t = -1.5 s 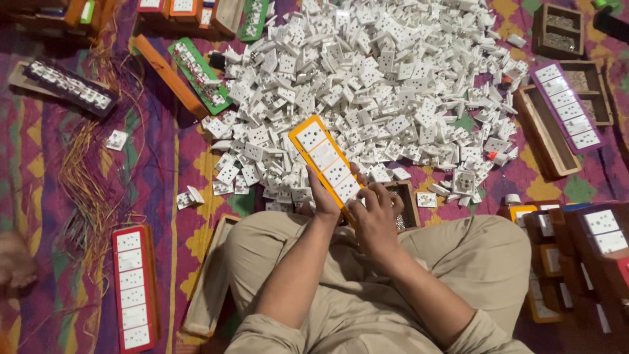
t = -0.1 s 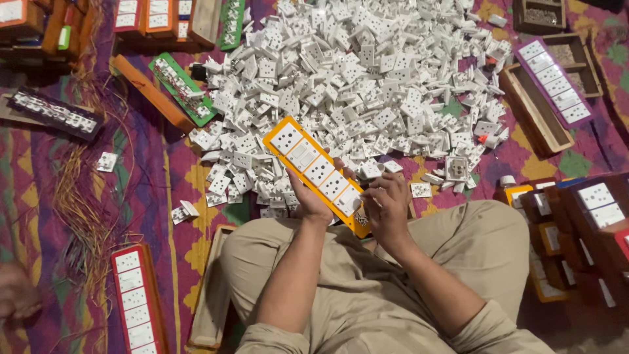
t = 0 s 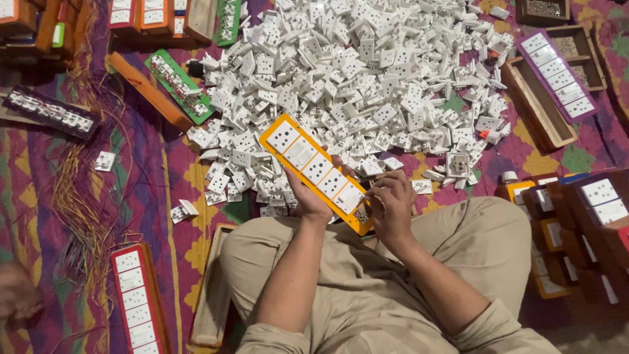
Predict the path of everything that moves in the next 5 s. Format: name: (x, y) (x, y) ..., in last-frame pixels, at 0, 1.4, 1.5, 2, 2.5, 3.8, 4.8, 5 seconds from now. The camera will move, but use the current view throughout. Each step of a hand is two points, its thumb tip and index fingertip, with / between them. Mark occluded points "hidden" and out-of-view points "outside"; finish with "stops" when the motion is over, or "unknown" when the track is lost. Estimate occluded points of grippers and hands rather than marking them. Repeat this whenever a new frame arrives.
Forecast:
yellow switchboard panel with white sockets: (318, 174) (293, 151) (296, 152) (304, 155) (300, 159) (314, 156) (313, 149) (314, 149)
left hand: (282, 168)/(323, 148) (253, 151)/(286, 125) (253, 148)/(289, 124) (263, 142)/(300, 128) (259, 149)/(299, 132) (281, 159)/(315, 138) (283, 152)/(318, 132) (284, 151)/(320, 130)
right hand: (368, 198)/(368, 194) (351, 189)/(342, 179) (341, 195)/(326, 182) (346, 203)/(334, 195) (354, 188)/(355, 186) (342, 198)/(337, 182) (347, 194)/(344, 176) (347, 194)/(343, 178)

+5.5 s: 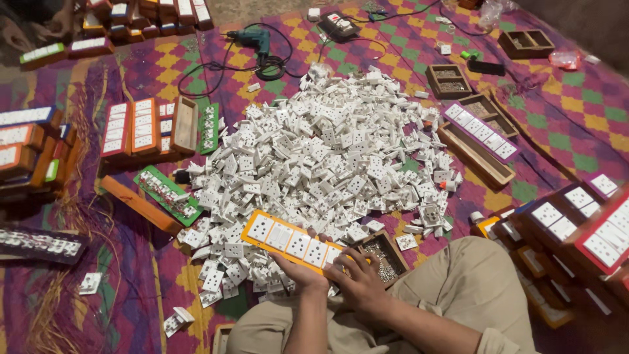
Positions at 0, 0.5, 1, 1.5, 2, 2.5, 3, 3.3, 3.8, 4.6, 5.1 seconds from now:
yellow switchboard panel with white sockets: (299, 247) (298, 248) (301, 248) (302, 248) (304, 246) (304, 248) (300, 255) (309, 256) (310, 253) (312, 249) (308, 247)
right hand: (338, 284)/(328, 269) (339, 294)/(328, 267) (340, 289)/(328, 270) (335, 294)/(326, 274) (335, 287)/(329, 277) (340, 309)/(332, 278) (377, 256)/(372, 247) (352, 302)/(334, 295) (356, 295)/(345, 286) (354, 288)/(343, 281) (343, 281)/(325, 268)

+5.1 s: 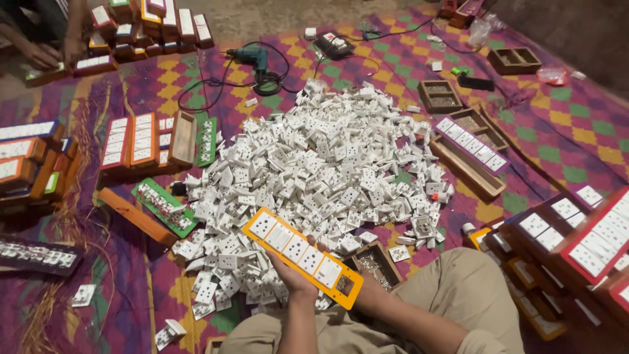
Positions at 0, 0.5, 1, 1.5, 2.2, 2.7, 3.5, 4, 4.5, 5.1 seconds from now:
yellow switchboard panel with white sockets: (303, 258) (306, 258) (289, 256) (288, 258) (290, 256) (285, 256) (292, 254) (294, 257) stops
left hand: (264, 252)/(298, 233) (270, 251)/(299, 233) (258, 262)/(289, 237) (255, 266)/(288, 238) (258, 267)/(288, 241) (250, 261)/(281, 236) (258, 259)/(291, 237) (261, 258)/(294, 238) stops
right hand: (338, 293)/(320, 280) (361, 245)/(359, 241) (326, 279)/(325, 271) (331, 286)/(328, 276) (325, 303)/(326, 280) (325, 299)/(322, 273) (326, 305)/(325, 278) (331, 309)/(325, 280) (329, 299)/(321, 280) (333, 307)/(328, 285)

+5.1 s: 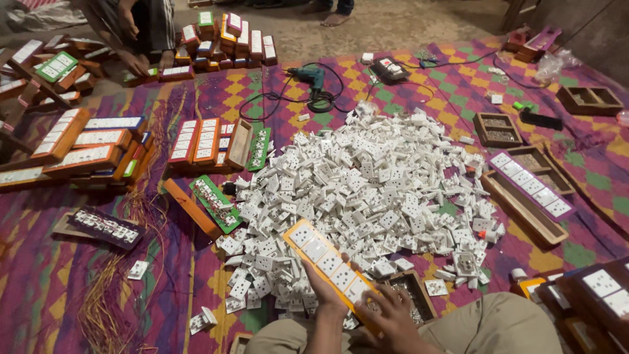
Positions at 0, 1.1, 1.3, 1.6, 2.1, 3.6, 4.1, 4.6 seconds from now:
yellow switchboard panel with white sockets: (333, 273) (354, 255) (342, 253) (343, 247) (347, 256) (360, 271) stops
left hand: (300, 263)/(334, 249) (364, 280)/(353, 262) (347, 271)/(345, 258) (343, 267)/(344, 254) (347, 270)/(351, 258) (358, 291)/(361, 275) stops
right hand: (362, 330)/(360, 307) (378, 317)/(375, 296) (405, 293)/(405, 291) (400, 307)/(400, 307) (397, 301)/(395, 299) (372, 295)/(372, 288) (370, 302)/(371, 297) (373, 296)/(374, 288)

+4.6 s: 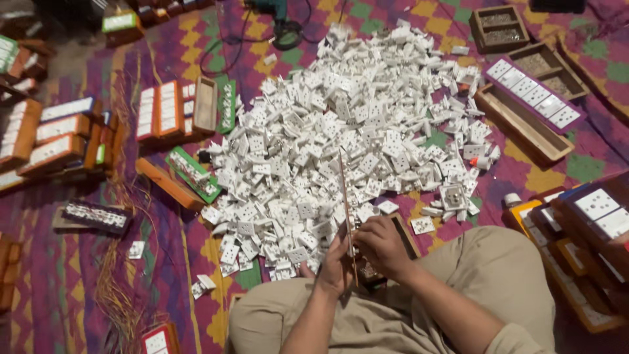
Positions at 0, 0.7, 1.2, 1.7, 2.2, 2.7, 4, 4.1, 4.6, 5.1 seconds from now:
left hand: (345, 239)/(348, 220) (345, 240)/(349, 220) (346, 239)/(350, 219) (354, 235)/(349, 209) (354, 233)/(347, 206) (350, 232)/(343, 212) (346, 244)/(344, 218) stops
right hand: (357, 243)/(357, 235) (366, 247)/(366, 241) (368, 252)/(366, 238) (392, 240)/(390, 233) (389, 236)/(389, 233) (361, 232)/(357, 230) (361, 244)/(359, 239) (359, 245)/(357, 240) stops

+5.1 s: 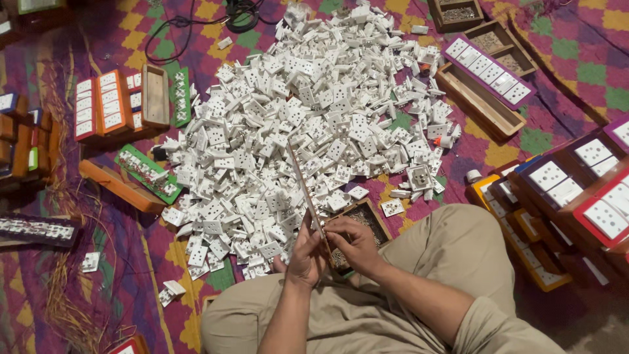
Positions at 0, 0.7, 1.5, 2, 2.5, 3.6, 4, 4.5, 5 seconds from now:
yellow switchboard panel with white sockets: (310, 204) (316, 201) (318, 205) (321, 206) (320, 202) (321, 207) (299, 198) (339, 206) (316, 238)
left hand: (318, 234)/(313, 207) (322, 232)/(317, 203) (324, 234)/(320, 205) (324, 238)/(322, 208) (326, 234)/(323, 204) (323, 237)/(322, 207) (320, 222)/(300, 201) (351, 222)/(326, 189) (290, 208)/(309, 211)
right hand: (331, 235)/(326, 231) (333, 234)/(331, 228) (333, 237)/(333, 232) (334, 238)/(336, 232) (332, 243)/(331, 234) (343, 245)/(336, 234) (336, 244)/(331, 237) (349, 191)/(356, 194) (359, 204)/(361, 203)

